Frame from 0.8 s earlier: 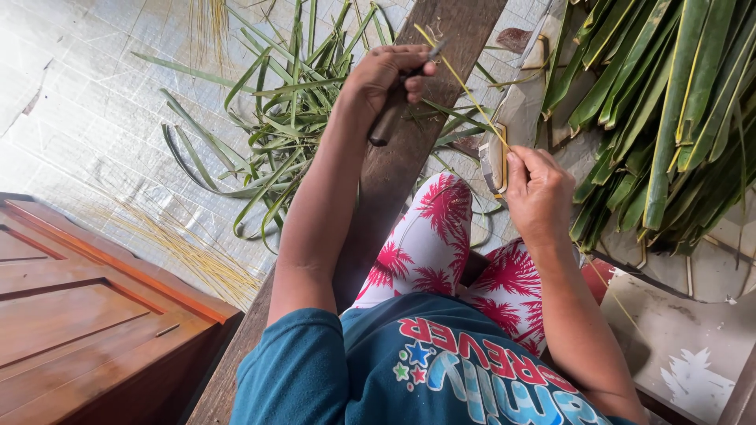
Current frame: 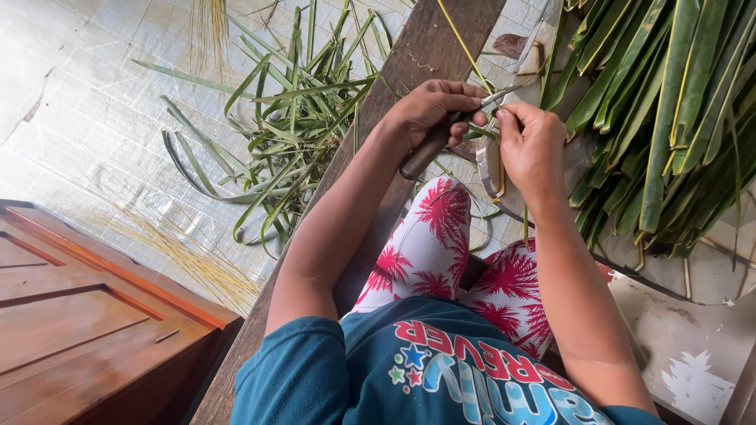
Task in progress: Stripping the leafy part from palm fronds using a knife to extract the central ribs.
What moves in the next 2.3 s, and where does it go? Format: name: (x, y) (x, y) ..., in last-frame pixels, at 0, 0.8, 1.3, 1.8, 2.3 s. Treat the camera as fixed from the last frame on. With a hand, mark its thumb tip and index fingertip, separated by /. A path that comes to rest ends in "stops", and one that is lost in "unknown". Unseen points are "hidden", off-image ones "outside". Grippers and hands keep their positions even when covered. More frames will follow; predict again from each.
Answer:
wooden-handled knife: (455, 126) (403, 105) (385, 95) (385, 84) (414, 110)
thin yellow palm rib: (499, 106) (490, 137) (494, 159) (495, 161) (513, 108)
left hand: (479, 106)/(483, 101) (432, 72)/(429, 68) (411, 60)/(408, 55) (400, 57)/(400, 51) (444, 73)/(451, 66)
right hand: (500, 113)/(496, 120) (498, 149)/(490, 146) (502, 171)/(496, 170) (502, 171)/(497, 176) (519, 127)/(515, 123)

